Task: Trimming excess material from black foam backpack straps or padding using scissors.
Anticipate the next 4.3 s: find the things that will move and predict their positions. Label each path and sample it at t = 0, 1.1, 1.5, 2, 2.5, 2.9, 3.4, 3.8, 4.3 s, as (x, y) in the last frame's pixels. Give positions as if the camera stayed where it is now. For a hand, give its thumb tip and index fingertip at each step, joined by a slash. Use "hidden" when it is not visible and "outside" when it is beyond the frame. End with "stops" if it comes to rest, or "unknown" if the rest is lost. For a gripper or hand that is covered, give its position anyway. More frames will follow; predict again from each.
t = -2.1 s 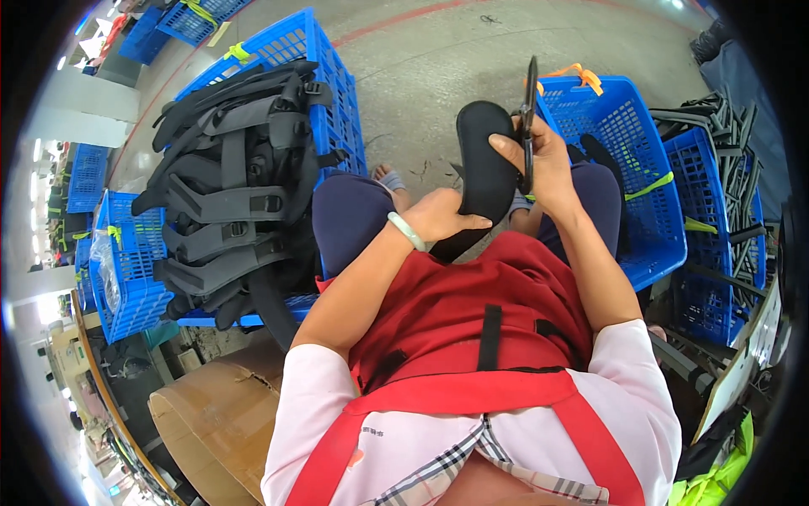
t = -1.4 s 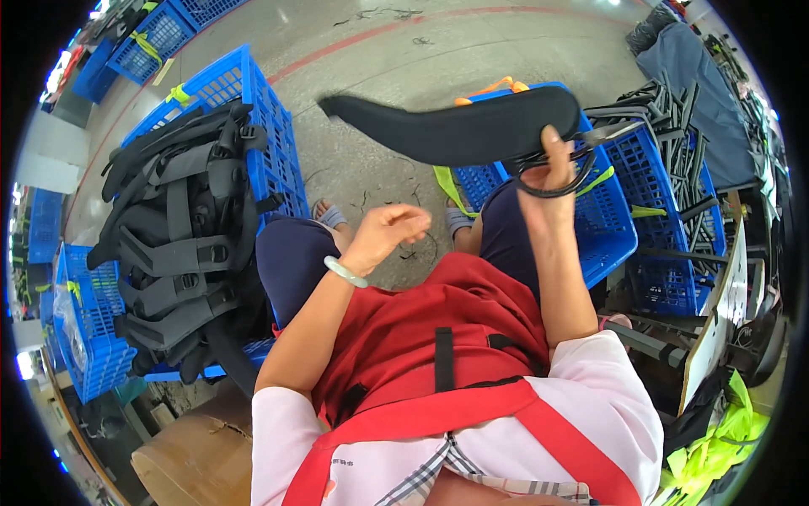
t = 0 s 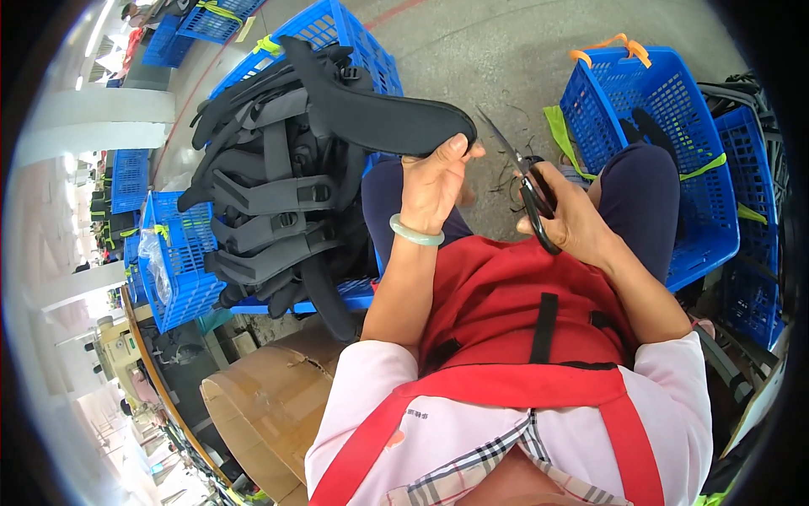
black-handled scissors: (525, 175) (529, 171) (518, 169) (519, 173) (523, 175) (524, 173) (523, 172) (542, 141) (533, 185)
black padded backpack strap: (373, 121) (390, 115) (407, 114) (406, 111) (406, 112) (412, 112) (416, 110) (442, 107) (443, 146)
left hand: (459, 140)/(452, 128) (476, 158)/(471, 142) (468, 152)/(457, 135) (467, 156)/(457, 136) (474, 161)/(463, 143) (481, 169)/(472, 148) (486, 171)/(477, 150) (513, 185)/(511, 162) (443, 135)/(437, 111)
right hand: (514, 229)/(525, 184) (523, 221)/(533, 192) (517, 226)/(534, 187) (521, 233)/(538, 190) (521, 226)/(540, 199) (521, 219)/(544, 202) (518, 214)/(541, 201) (524, 174)/(538, 176) (543, 201)/(547, 182)

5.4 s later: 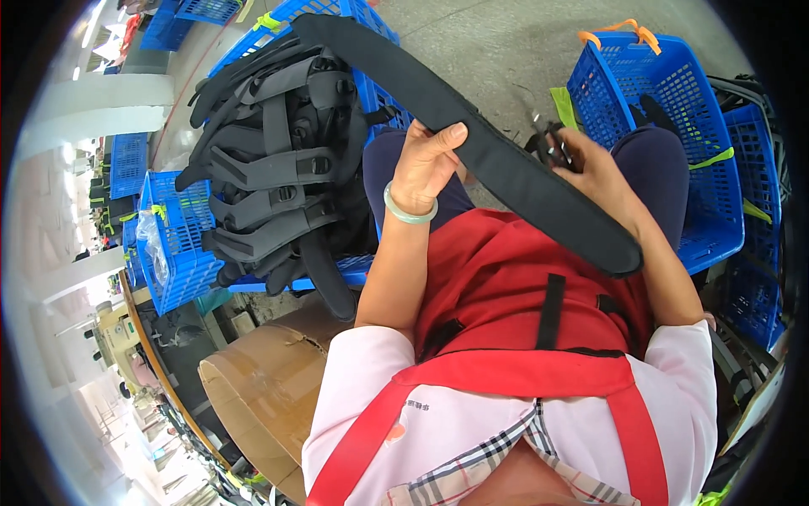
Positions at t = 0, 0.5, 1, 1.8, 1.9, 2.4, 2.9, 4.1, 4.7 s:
black-handled scissors: (546, 134) (523, 144) (526, 142) (523, 141) (519, 138) (524, 139) (513, 135) (528, 128) (696, 181)
black padded backpack strap: (474, 139) (473, 138) (476, 137) (475, 138) (475, 138) (484, 143) (478, 141) (507, 156) (686, 142)
left hand: (460, 129)/(455, 106) (465, 134)/(460, 108) (480, 133)/(467, 115) (461, 126)/(458, 106) (463, 129)/(458, 108) (469, 126)/(462, 111) (465, 124)/(457, 109) (475, 104)/(475, 94) (497, 123)/(505, 109)
right hand: (544, 167)/(550, 157) (540, 190)/(543, 154) (541, 184)/(546, 152) (530, 175)/(540, 150) (528, 175)/(537, 148) (529, 171)/(539, 150) (521, 165)/(532, 144) (533, 167)/(544, 153) (672, 152)/(672, 154)

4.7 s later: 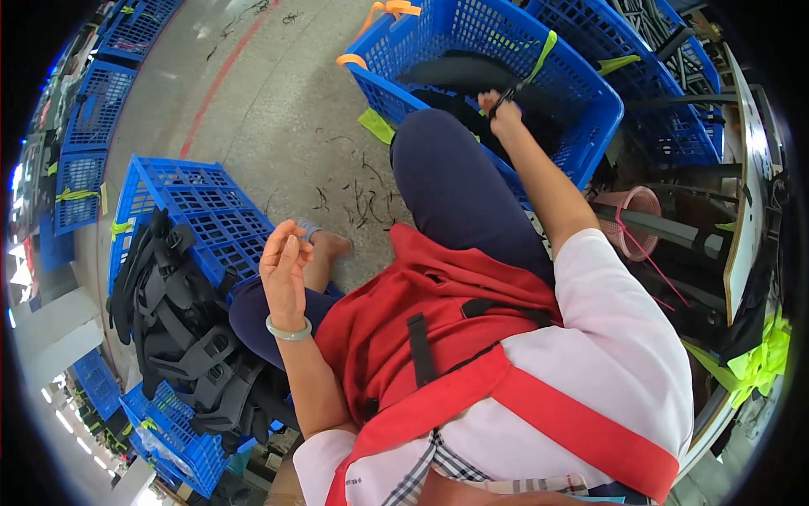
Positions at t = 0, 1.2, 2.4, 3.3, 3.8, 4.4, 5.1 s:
black-handled scissors: (508, 96) (355, 80) (279, 215) (298, 234) (322, 259) stops
black padded backpack strap: (474, 73) hidden (381, 120) stops
black padded backpack strap: hidden (183, 422) (179, 333) (174, 339) (178, 344) (181, 337) (183, 338)
left hand: (281, 251)/(280, 232) (202, 363)/(201, 356) (235, 272)/(221, 266) (259, 280)/(248, 274) (258, 282)/(244, 278) (269, 282)/(256, 277) (274, 284)/(259, 279)
right hand: (469, 94)/(470, 96) (355, 95)/(361, 93) (283, 254)/(291, 241) (321, 277)/(321, 247) (355, 303)/(344, 255) (350, 300)/(349, 259) (343, 290)/(345, 255)

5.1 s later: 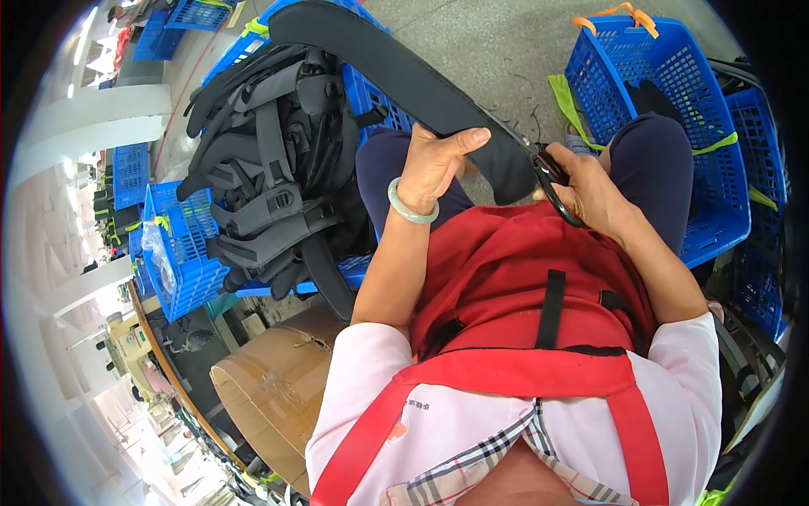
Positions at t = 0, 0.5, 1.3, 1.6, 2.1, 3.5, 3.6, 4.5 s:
black-handled scissors: (532, 153) (525, 148) (524, 141) (518, 133) (512, 131) stops
black padded backpack strap: (415, 82) (437, 101) (419, 76) (442, 100) (437, 101) (452, 109) (452, 109) (459, 115)
left hand: (482, 136)/(472, 121) (457, 114)/(452, 105) (483, 131)/(478, 116) (460, 117)/(456, 106) (452, 121)/(445, 103) (461, 120)/(452, 103) (465, 124)/(456, 106) (461, 117)/(452, 101)
right hand: (533, 195)/(549, 169) (528, 191)/(540, 163) (526, 181)/(542, 159) (533, 169)/(540, 146) (526, 179)/(534, 143) (526, 166)/(532, 141) (526, 165)/(532, 142) (520, 161)/(529, 135)

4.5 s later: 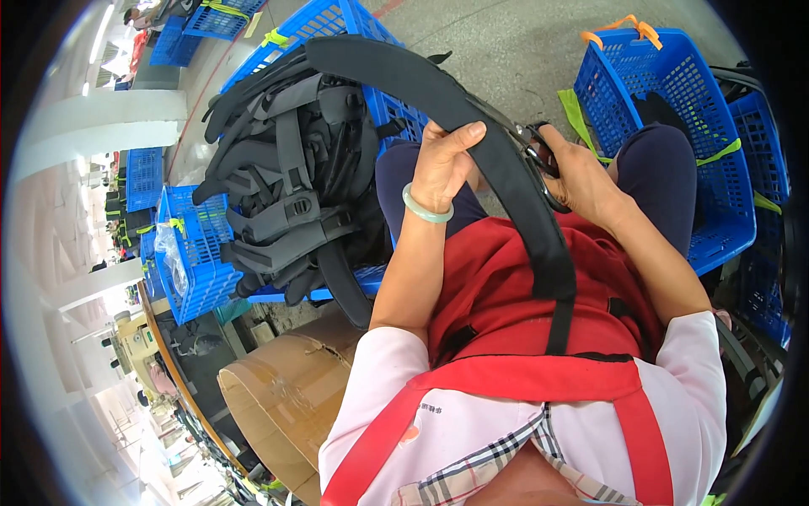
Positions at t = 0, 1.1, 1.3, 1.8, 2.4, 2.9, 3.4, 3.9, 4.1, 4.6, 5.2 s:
black-handled scissors: (523, 139) (522, 138) (521, 137) (518, 140) (520, 138) (519, 136) (522, 116) (514, 124) (509, 124) (506, 126) (516, 136)
black padded backpack strap: (475, 126) (474, 130) (475, 130) (471, 135) (474, 131) (473, 131) (456, 110) (443, 102) (443, 102) (447, 110) (457, 113)
left hand: (477, 128)/(469, 112) (474, 125)/(466, 112) (473, 127)/(463, 114) (465, 125)/(458, 109) (474, 128)/(465, 111) (474, 129)/(464, 115) (442, 95)/(431, 82) (461, 113)/(449, 101) (462, 117)/(452, 104) stops
right hand: (532, 171)/(540, 146) (534, 170)/(541, 146) (536, 173)/(539, 144) (543, 191)/(541, 142) (530, 177)/(533, 142) (531, 171)/(535, 144) (535, 147)/(543, 124) (518, 170)/(532, 132) (512, 171)/(525, 129) (514, 187)/(528, 138) (516, 180)/(532, 154)

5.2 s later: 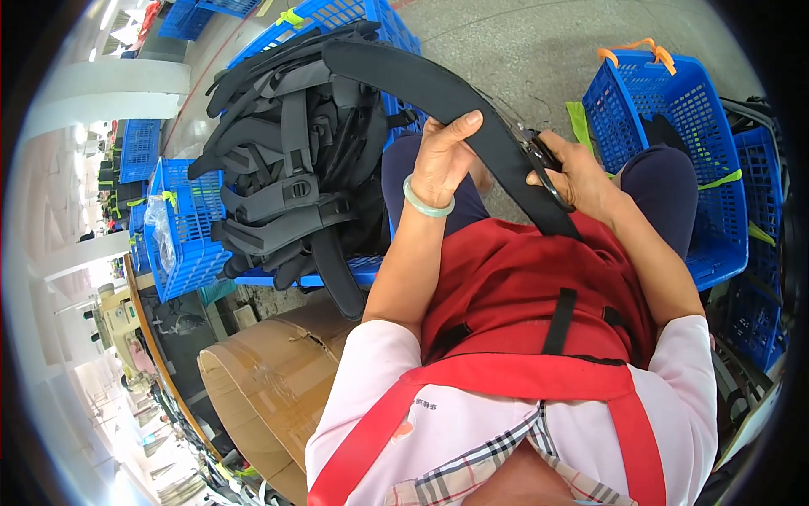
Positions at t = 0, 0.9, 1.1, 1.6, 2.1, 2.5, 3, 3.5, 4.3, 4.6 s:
black-handled scissors: (527, 140) (526, 138) (523, 138) (533, 144) (523, 135) (524, 132) (564, 98) (699, 95) (615, 119) (543, 132)
black padded backpack strap: (473, 111) (467, 108) (468, 109) (463, 107) (466, 112) (473, 113) (517, 121) (617, 116) (433, 76) (449, 74)
left hand: (476, 117)/(467, 106) (474, 116)/(466, 102) (472, 115)/(462, 102) (468, 111)/(458, 98) (477, 117)/(469, 104) (490, 126)/(482, 110) (544, 160)/(542, 144) (535, 147)/(535, 160) (483, 99)/(469, 81) (519, 134)/(511, 114)
right hand: (523, 184)/(540, 160) (523, 188)/(537, 155) (523, 190)/(539, 160) (525, 179)/(543, 156) (520, 179)/(542, 150) (520, 174)/(543, 154) (544, 134)/(561, 123) (654, 85)/(665, 84) (567, 136)/(573, 128) (523, 161)/(526, 144)

